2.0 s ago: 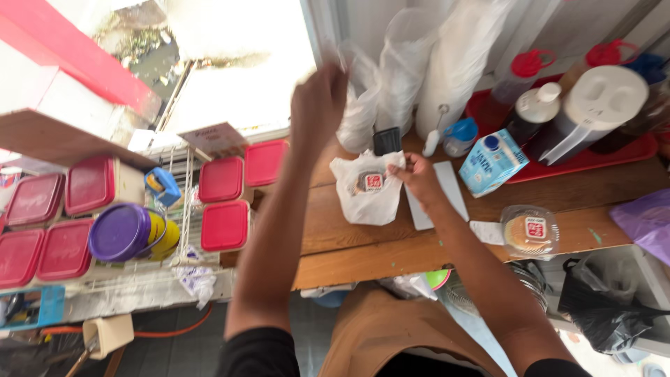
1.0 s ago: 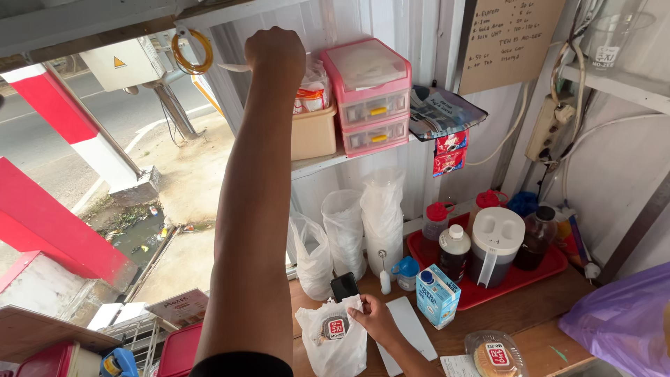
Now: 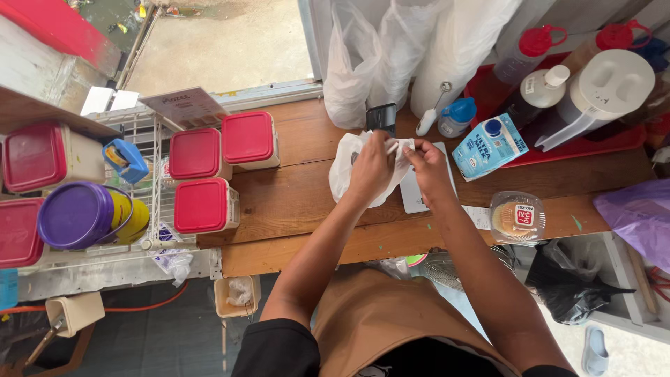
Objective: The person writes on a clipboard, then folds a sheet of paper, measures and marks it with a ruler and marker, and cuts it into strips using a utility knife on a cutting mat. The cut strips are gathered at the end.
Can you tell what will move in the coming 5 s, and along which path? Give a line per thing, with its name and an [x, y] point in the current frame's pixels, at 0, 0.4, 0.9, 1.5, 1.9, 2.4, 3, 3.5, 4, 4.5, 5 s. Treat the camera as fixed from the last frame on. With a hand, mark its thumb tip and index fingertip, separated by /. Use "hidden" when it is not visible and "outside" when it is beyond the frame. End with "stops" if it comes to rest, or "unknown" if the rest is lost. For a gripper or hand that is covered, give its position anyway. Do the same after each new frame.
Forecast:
white plastic bag with food container: [358, 170] [380, 173] [382, 164] [365, 181] stops
small white plastic utensil and cup: [392, 149] [360, 135] hidden hidden hidden hidden hidden hidden hidden hidden hidden
left hand: [395, 148]/[389, 138] [374, 125]/[373, 127] [360, 161]/[348, 146] [383, 301]/[383, 288] outside outside outside outside outside outside outside
right hand: [406, 148]/[403, 146] [409, 147]/[408, 146] [412, 158]/[427, 143] outside outside outside outside outside outside outside outside

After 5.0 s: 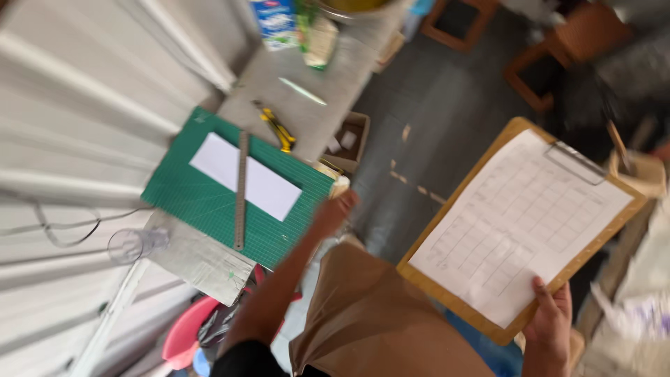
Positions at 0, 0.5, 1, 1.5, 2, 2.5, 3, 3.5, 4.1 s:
wooden clipboard with printed form: [520, 228] [556, 346] outside outside outside outside outside stops
pale green pen: [303, 91] [370, 167] [451, 258] [553, 372] outside outside outside outside outside
left hand: [351, 201]/[355, 197] [390, 143]/[395, 130] [462, 206]/[479, 182] outside/[586, 370] outside outside outside outside outside
right hand: [536, 280]/[543, 262] outside outside outside outside outside outside outside outside

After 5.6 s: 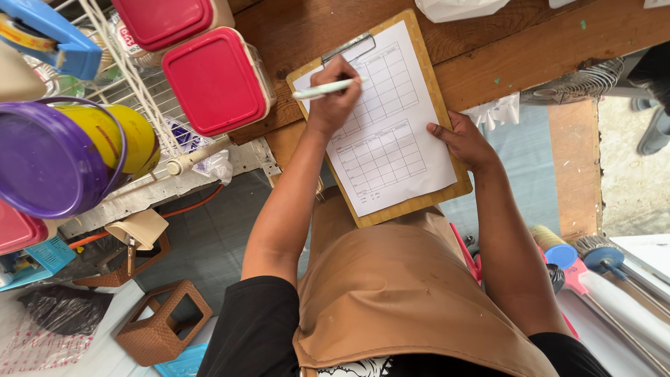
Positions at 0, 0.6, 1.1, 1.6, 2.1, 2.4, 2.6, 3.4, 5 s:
white plastic bag with food container: [461, 8] [461, 8] [461, 8] outside outside outside outside outside outside
wooden clipboard with printed form: [380, 120] [388, 114] [387, 130] [366, 79] [369, 73] stops
pale green pen: [326, 89] [317, 128] [311, 157] [319, 110] outside outside outside outside hidden
left hand: [357, 77]/[351, 83] [264, 138]/[290, 137] [346, 151]/[310, 151] [323, 99]/[293, 98] outside outside outside outside unknown
right hand: [428, 125]/[423, 115] [436, 121]/[432, 107] [435, 116]/[427, 109] outside outside outside outside outside unknown

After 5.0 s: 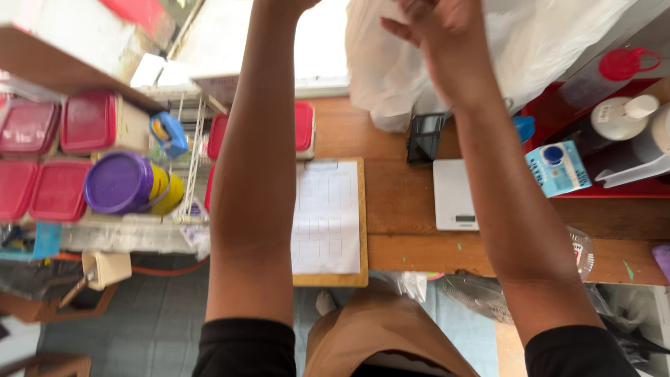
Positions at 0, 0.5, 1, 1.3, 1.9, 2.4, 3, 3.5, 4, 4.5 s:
white plastic bag with food container: [389, 58] [398, 77] [405, 90] hidden hidden hidden hidden hidden hidden hidden
pale green pen: hidden hidden [375, 200] [384, 189] [303, 187] [332, 201] hidden hidden hidden hidden

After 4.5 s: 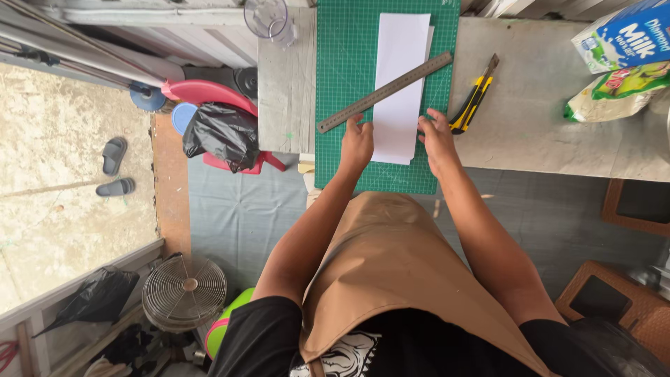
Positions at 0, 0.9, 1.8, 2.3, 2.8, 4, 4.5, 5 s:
steel ruler: [385, 92] [355, 61] [319, 78] stops
narrow stack of white paper: [400, 89] [400, 89] [404, 81] [403, 83] [389, 67] [366, 91] stops
left hand: [366, 127]/[358, 118] [340, 110]/[333, 108] [404, 111]/[385, 93] [398, 105]/[381, 87] [377, 96]/[377, 76] [372, 93]/[375, 81] [378, 87]/[380, 76] [379, 87]/[377, 77]
right hand: [421, 120]/[427, 111] [421, 111]/[436, 96] [421, 112]/[431, 102] [424, 113]/[429, 102] [441, 106]/[457, 82] [418, 62]/[421, 41] [422, 74]/[428, 45] [424, 76]/[435, 38]

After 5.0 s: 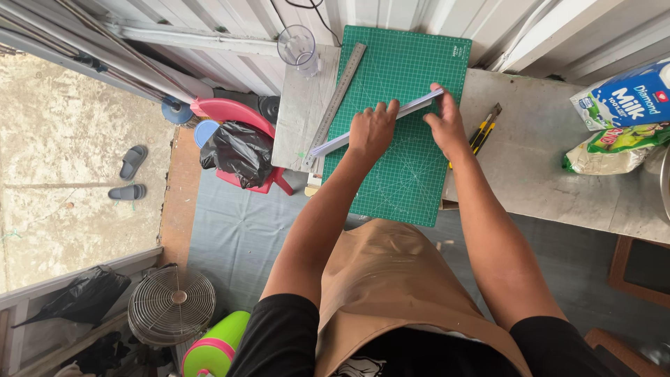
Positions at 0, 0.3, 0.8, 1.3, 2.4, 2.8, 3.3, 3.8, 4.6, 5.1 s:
narrow stack of white paper: [377, 123] [375, 121] [376, 115] [387, 109] [399, 122] [397, 121] [397, 120] [399, 119] [418, 117] [408, 120]
left hand: [389, 118]/[388, 109] [387, 116]/[388, 107] [387, 104]/[387, 99] [392, 109]/[386, 95] [394, 114]/[370, 89] [368, 103]/[350, 97] [365, 100]/[356, 100] [369, 130]/[359, 124] [401, 138]/[393, 128] [388, 143]/[381, 129]
right hand: [431, 114]/[445, 82] [425, 115]/[439, 81] [462, 132]/[479, 101] [443, 136]/[451, 115] [407, 135]/[429, 118] [419, 128]/[435, 117] [418, 126]/[433, 117] [421, 144]/[429, 136] [424, 135]/[425, 133] [403, 135]/[417, 123]

